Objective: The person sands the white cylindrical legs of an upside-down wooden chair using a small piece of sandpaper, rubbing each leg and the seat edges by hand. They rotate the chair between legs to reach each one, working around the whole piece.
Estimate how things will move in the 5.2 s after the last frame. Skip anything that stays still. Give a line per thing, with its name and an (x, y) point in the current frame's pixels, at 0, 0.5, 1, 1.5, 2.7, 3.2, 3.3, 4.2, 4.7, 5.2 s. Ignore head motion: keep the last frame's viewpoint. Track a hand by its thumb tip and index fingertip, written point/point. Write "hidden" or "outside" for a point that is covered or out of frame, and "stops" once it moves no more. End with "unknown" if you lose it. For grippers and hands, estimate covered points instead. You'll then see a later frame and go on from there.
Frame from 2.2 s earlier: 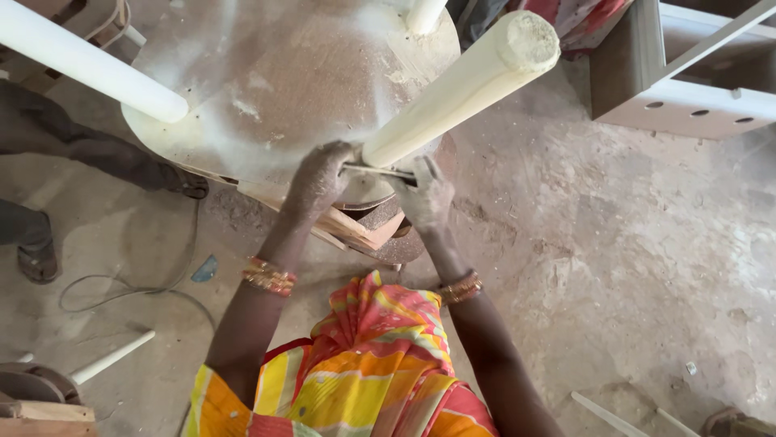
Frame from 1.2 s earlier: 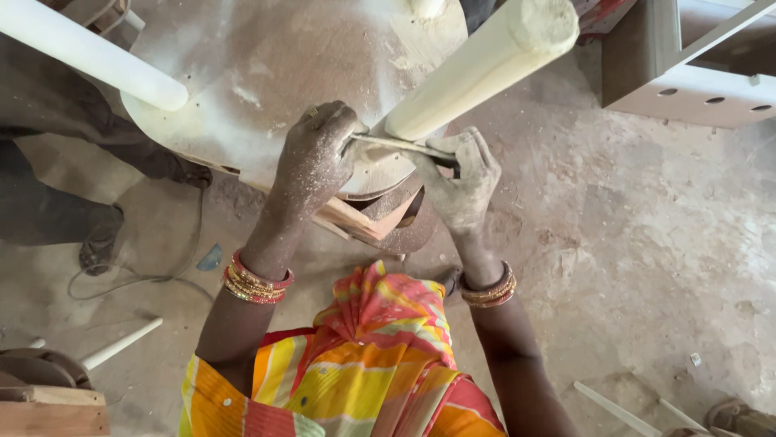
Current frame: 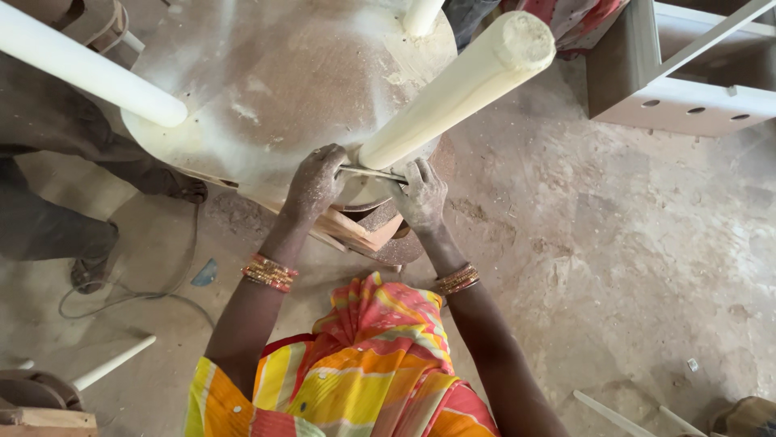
small white and black sandpaper piece: (372, 174) (385, 173) (373, 172) (376, 177) (381, 188) (384, 184) (382, 184) (384, 178) (380, 166) (357, 131)
left hand: (351, 164)/(348, 153) (360, 158)/(360, 151) (347, 163)/(348, 156) (346, 167)/(348, 158) (346, 189)/(347, 183) (346, 196)/(345, 190) (348, 190)/(347, 184) (351, 192)/(348, 187) (358, 177)/(349, 175) (337, 152)/(323, 143)
right hand: (381, 178)/(399, 171) (396, 167)/(409, 170) (396, 173)/(399, 170) (392, 174)/(399, 172) (397, 177)/(401, 164) (401, 174)/(406, 159) (400, 175)/(399, 161) (392, 166)/(400, 154) (386, 170)/(382, 150) (363, 123)/(363, 115)

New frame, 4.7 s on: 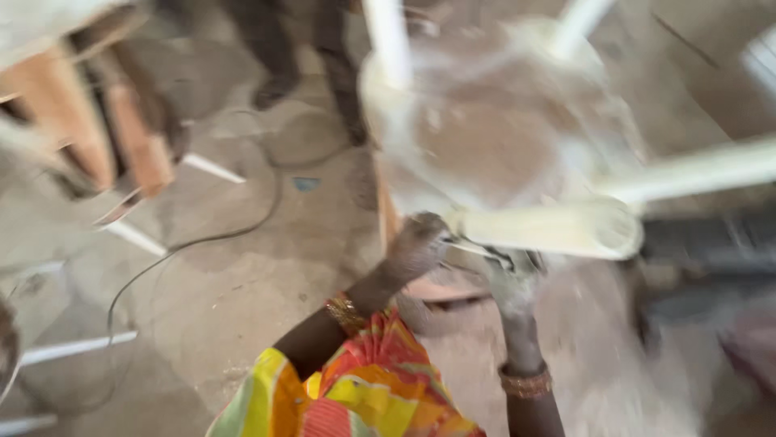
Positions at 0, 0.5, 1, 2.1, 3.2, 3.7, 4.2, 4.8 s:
small white and black sandpaper piece: (475, 249) (489, 211) (475, 222) (481, 213) (522, 151) (479, 192) (490, 189) (493, 217)
left hand: (453, 239)/(449, 230) (460, 209)/(459, 193) (447, 219)/(445, 214) (443, 212)/(443, 206) (489, 149)/(486, 125) (466, 181)/(471, 172) (482, 178)/(481, 160) (487, 197)/(499, 178)
right hand: (476, 257)/(490, 242) (500, 212)/(506, 207) (486, 214)/(500, 214) (483, 215)/(502, 211) (510, 187)/(530, 187) (484, 199)/(496, 199) (496, 203)/(508, 206) (495, 220)/(505, 238)

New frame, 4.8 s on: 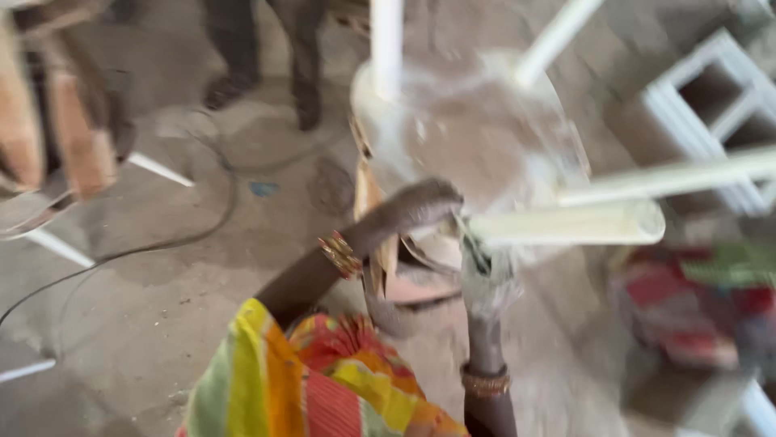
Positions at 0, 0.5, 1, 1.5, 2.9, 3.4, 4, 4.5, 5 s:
small white and black sandpaper piece: (469, 239) (474, 266) (471, 273) (466, 276) (447, 270) (438, 262) (442, 265) stops
left hand: (462, 220)/(475, 205) (475, 244)/(482, 232) (484, 238)/(489, 237) (473, 259)/(470, 252) (441, 262)/(444, 254) (425, 257)/(424, 250) (441, 260)/(438, 249) (422, 265)/(428, 253) (427, 266)/(428, 255)
right hand: (471, 241)/(479, 257) (472, 263)/(485, 284) (475, 277)/(482, 294) (475, 293)/(472, 297) (463, 267)/(464, 275) (453, 266)/(458, 250) (454, 264)/(457, 255) (452, 258)/(457, 258) (465, 264)/(461, 256)

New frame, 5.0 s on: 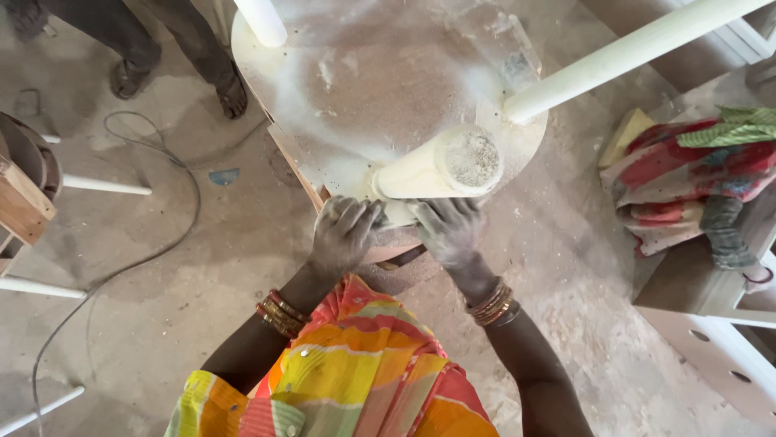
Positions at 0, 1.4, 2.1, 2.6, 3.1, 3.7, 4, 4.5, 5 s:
small white and black sandpaper piece: (399, 214) (391, 197) (404, 213) (388, 187) (377, 178) (390, 183) (387, 184) (387, 181) (400, 162)
left hand: (381, 217)/(377, 206) (363, 206)/(364, 201) (369, 227)/(375, 214) (365, 197)/(368, 196) (359, 194)/(356, 190) (382, 197)/(372, 191) (362, 195)/(365, 195) (370, 202)/(364, 190) (384, 179)/(381, 172)
right hand: (419, 205)/(411, 199) (398, 189)/(398, 163) (415, 194)/(407, 185) (406, 172)/(407, 173) (387, 163)/(396, 158) (395, 158)/(397, 162) (399, 157)/(401, 165) (395, 157)/(399, 163) (402, 158)/(415, 145)

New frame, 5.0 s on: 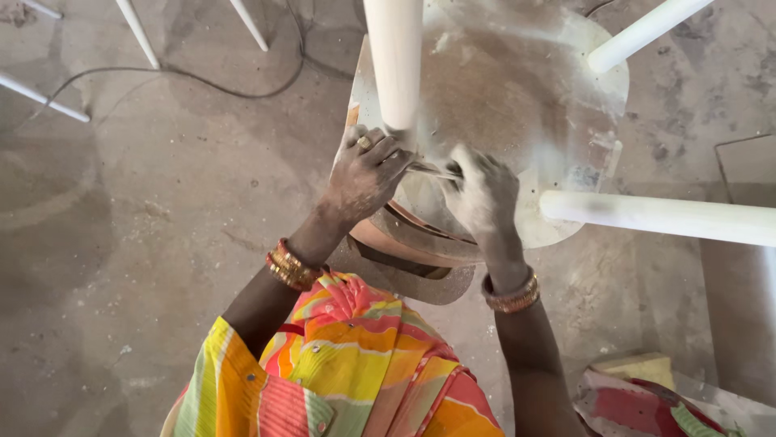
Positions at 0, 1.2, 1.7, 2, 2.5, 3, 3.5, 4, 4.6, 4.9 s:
small white and black sandpaper piece: (430, 170) (429, 162) (423, 161) (421, 160) (475, 224) (482, 240) (492, 248) (455, 187) (415, 158) (415, 158)
left hand: (406, 167)/(409, 158) (420, 74)/(408, 61) (415, 75)/(404, 65) (411, 79)/(393, 78) (413, 158)/(381, 124) (409, 160)/(378, 121) (413, 162)/(398, 119) (417, 165)/(405, 118) (423, 56)/(409, 53) (415, 46)/(405, 47)
right hand: (436, 172)/(454, 173) (422, 173)/(423, 162) (417, 164)/(416, 161) (415, 167)/(415, 158) (464, 234)/(476, 218) (472, 244)/(483, 233) (480, 254)/(491, 249) (448, 198)/(462, 187) (409, 156)/(427, 146) (408, 162)/(425, 153)

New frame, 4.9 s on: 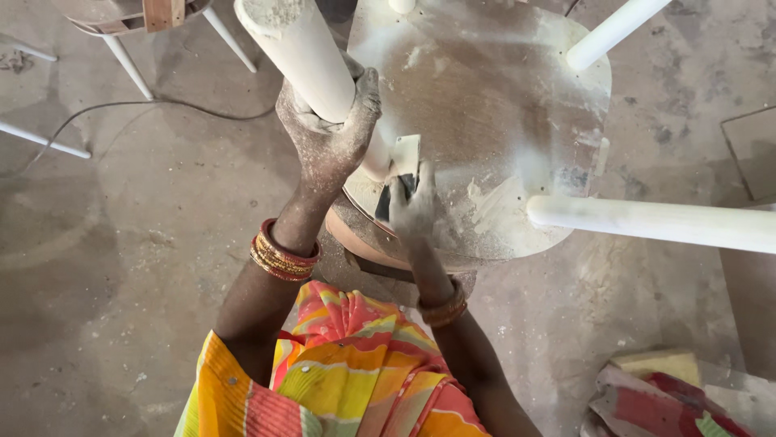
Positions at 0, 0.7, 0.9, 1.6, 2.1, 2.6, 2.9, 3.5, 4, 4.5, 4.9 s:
small white and black sandpaper piece: (401, 170) (405, 149) (404, 151) (406, 153) (410, 175) (406, 204) (420, 209) (456, 210) (467, 189) (427, 153) (418, 153)
left hand: (372, 72)/(362, 74) (373, 80)/(355, 72) (371, 76)/(355, 68) (372, 70)/(356, 65) (396, 87)/(372, 66) (445, 140)/(441, 106) (465, 169)/(476, 122) (513, 156)/(523, 91) (493, 142)/(498, 100) (436, 106)/(428, 88) (400, 97)/(386, 85)
right hand: (395, 175)/(411, 165) (398, 160)/(405, 149) (396, 156)/(410, 150) (397, 160)/(410, 151) (391, 183)/(413, 178) (396, 190)/(428, 202) (395, 188)/(426, 202) (442, 199)/(471, 189) (460, 170)/(472, 150) (420, 142)/(418, 126) (409, 157)/(401, 142)

